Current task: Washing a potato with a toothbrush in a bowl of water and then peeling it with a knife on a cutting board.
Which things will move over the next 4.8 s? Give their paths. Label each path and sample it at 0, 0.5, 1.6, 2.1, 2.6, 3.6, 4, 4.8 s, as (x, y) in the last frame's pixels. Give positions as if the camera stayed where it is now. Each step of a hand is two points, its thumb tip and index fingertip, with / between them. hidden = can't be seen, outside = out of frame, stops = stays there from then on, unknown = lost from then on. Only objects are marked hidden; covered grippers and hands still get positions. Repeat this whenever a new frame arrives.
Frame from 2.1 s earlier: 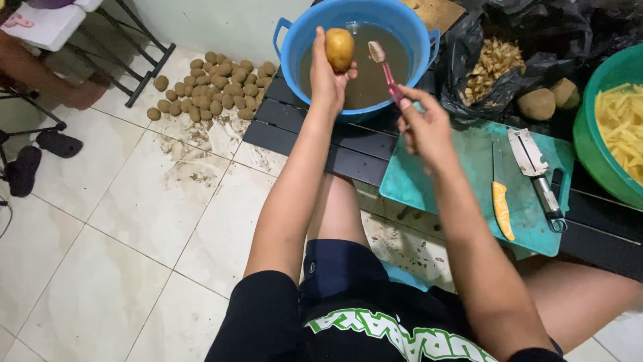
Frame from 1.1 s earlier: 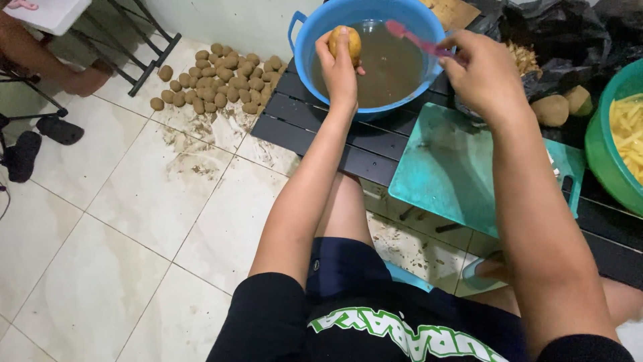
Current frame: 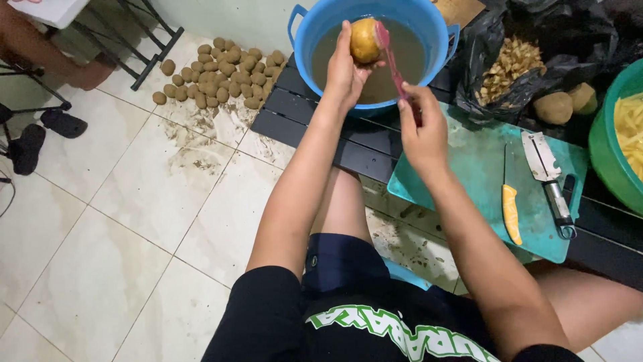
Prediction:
yellow-brown potato: (366, 40) (361, 42) (371, 67) (391, 37) (389, 66) (399, 73) (462, 90) (450, 163)
pink toothbrush: (394, 68) (395, 83) (477, 116) (510, 130) (517, 150) (526, 167) (560, 174) (446, 89)
left hand: (347, 27)/(362, 26) (337, 32)/(350, 33) (374, 77)/(376, 49) (397, 44)/(392, 31) (393, 78)/(393, 54) (400, 74)/(403, 59) (457, 93)/(460, 74) (457, 178)/(454, 151)
right hand: (404, 103)/(403, 89) (401, 116)/(401, 104) (476, 154)/(479, 143) (505, 169)/(510, 160) (510, 188)/(516, 178) (523, 202)/(525, 195) (558, 201)/(560, 194) (457, 121)/(458, 99)

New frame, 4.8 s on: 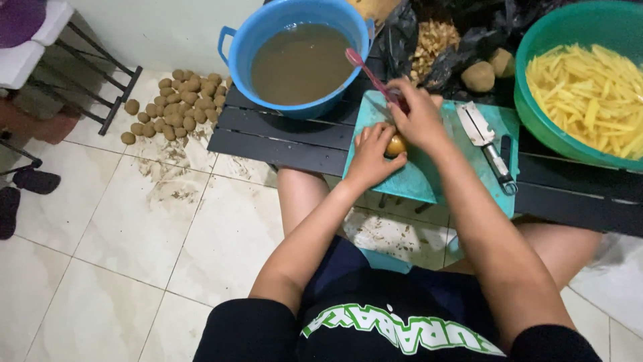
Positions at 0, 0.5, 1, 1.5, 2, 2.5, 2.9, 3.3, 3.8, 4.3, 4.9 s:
yellow-brown potato: (395, 146) (398, 141) (397, 140) (397, 141) (397, 142) (394, 135) (405, 142) (409, 153) (408, 153) (406, 153) (393, 144)
yellow-handled knife: (451, 167) (451, 167) (451, 167) (455, 165) (516, 161) stops
wide metal peeler with black handle: (486, 145) (486, 145) (486, 145) (486, 145) (486, 145) (477, 154) (489, 170) (504, 182) (489, 176) (468, 179) (418, 185)
left hand: (404, 159)/(396, 135) (403, 159)/(400, 129) (403, 156)/(399, 127) (406, 155)/(400, 127) (406, 155)/(400, 126) (397, 146)/(390, 118) (398, 135)/(402, 123) (416, 156)/(407, 135) (410, 153)/(404, 135) (404, 146)/(405, 136) (376, 134)/(390, 136)
right hand: (390, 106)/(386, 86) (468, 128)/(471, 115) (445, 186)/(464, 174) (451, 183)/(465, 174) (510, 174)/(529, 167) (476, 164)/(491, 155) (491, 178)/(495, 172) (505, 195)/(500, 186) (476, 192)/(490, 179) (465, 193)/(471, 181) (420, 195)/(427, 186)

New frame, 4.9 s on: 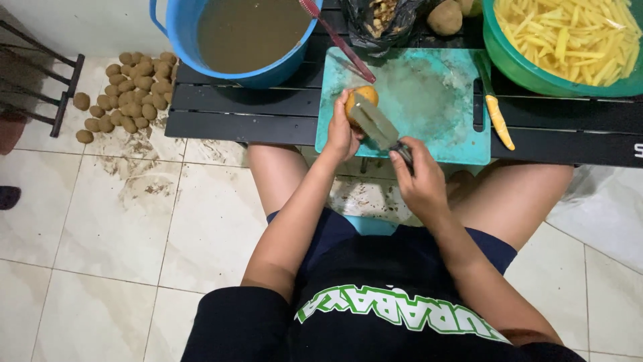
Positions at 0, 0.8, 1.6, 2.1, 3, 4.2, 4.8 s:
yellow-brown potato: (363, 102) (365, 103) (372, 114) (371, 106) (355, 102) (367, 107) (372, 106)
wide metal peeler with black handle: (387, 139) (379, 134) (392, 112) (430, 100) (389, 122) (386, 113) (424, 95)
left hand: (343, 92)/(359, 94) (346, 98)/(365, 105) (361, 97)/(375, 96) (358, 94)/(368, 87) (334, 91)/(363, 93) (356, 90)/(364, 81) (355, 97)/(368, 90)
right hand: (394, 151)/(402, 141) (381, 143)/(388, 136) (400, 126)/(399, 124) (439, 101)/(423, 110) (396, 138)/(402, 133) (396, 127)/(399, 125) (435, 97)/(421, 113)

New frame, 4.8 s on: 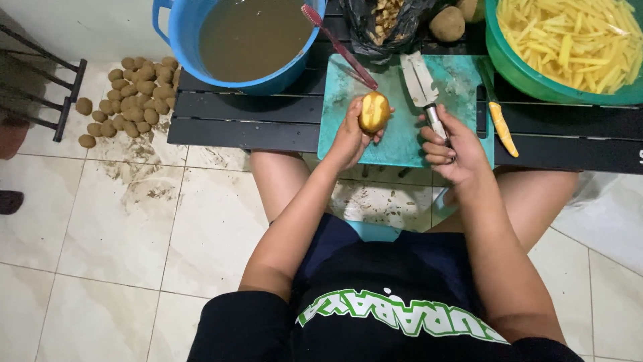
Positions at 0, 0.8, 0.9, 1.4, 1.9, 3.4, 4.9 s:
yellow-brown potato: (375, 113) (371, 103) (372, 104) (375, 120) (386, 123) (364, 105) (382, 123)
wide metal peeler with black handle: (428, 104) (390, 132) (392, 132) (397, 126) (406, 116) (388, 142) (423, 102)
left hand: (359, 103)/(372, 97) (350, 98)/(370, 99) (350, 97)/(370, 101) (363, 108)/(366, 87) (382, 115)/(388, 101) (344, 99)/(371, 99) (367, 111)/(382, 103)
right hand: (439, 104)/(425, 120) (397, 144)/(403, 134) (398, 143)/(403, 133) (404, 138)/(406, 134) (413, 129)/(416, 129) (393, 157)/(402, 145) (429, 112)/(427, 119)

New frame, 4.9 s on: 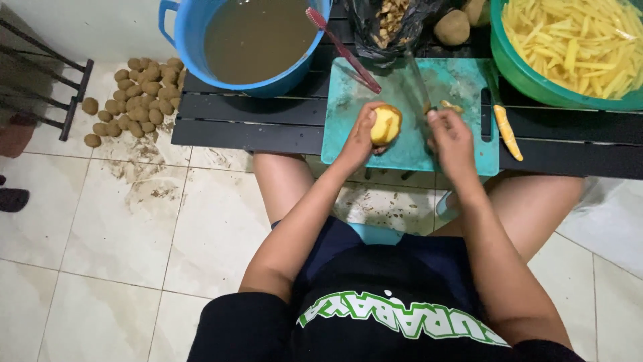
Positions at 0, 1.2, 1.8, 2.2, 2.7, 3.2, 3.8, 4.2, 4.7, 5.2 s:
yellow-brown potato: (385, 125) (375, 111) (377, 122) (380, 125) (382, 117) (369, 117) (372, 107) (372, 114) (388, 126) (383, 115)
wide metal peeler with black handle: (426, 104) (398, 138) (402, 132) (405, 131) (444, 103) (456, 103) (391, 140) (396, 134) (412, 115) (408, 137)
left hand: (370, 112)/(385, 104) (357, 103)/(376, 105) (370, 110)/(373, 97) (373, 116)/(375, 101) (368, 105)/(379, 98) (360, 106)/(369, 101) (349, 102)/(370, 100) (354, 102)/(371, 102) (377, 114)/(387, 100) (364, 117)/(373, 107)
right hand: (432, 114)/(429, 121) (402, 150)/(408, 140) (405, 144)/(412, 135) (406, 140)/(413, 135) (450, 109)/(439, 116) (469, 108)/(443, 124) (395, 149)/(402, 142) (396, 145)/(406, 137) (419, 121)/(420, 121) (409, 147)/(417, 142)

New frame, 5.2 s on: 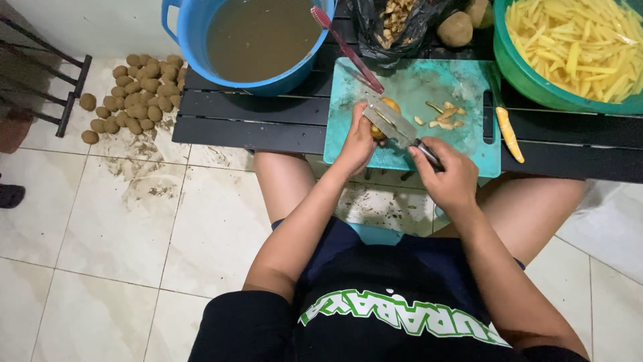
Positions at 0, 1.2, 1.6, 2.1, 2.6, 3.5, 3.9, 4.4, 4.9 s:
yellow-brown potato: (385, 118) (387, 122) (382, 113) (382, 121) (388, 128) (387, 122) (373, 110) (375, 116) (391, 122)
wide metal peeler with black handle: (410, 140) (421, 130) (411, 144) (413, 138) (423, 131) (444, 108) (402, 146) (404, 142) (433, 106)
left hand: (366, 119)/(375, 109) (373, 113)/(380, 105) (366, 104)/(378, 109) (369, 119)/(373, 108) (378, 116)/(384, 103) (370, 110)/(384, 101) (356, 100)/(382, 107) (361, 107)/(374, 102) (382, 114)/(392, 96)
right hand: (411, 150)/(419, 144) (424, 141)/(431, 136) (413, 153)/(421, 147) (416, 146)/(421, 143) (426, 142)/(432, 135) (451, 116)/(446, 120) (403, 157)/(411, 152) (404, 152)/(411, 146) (442, 119)/(438, 125)

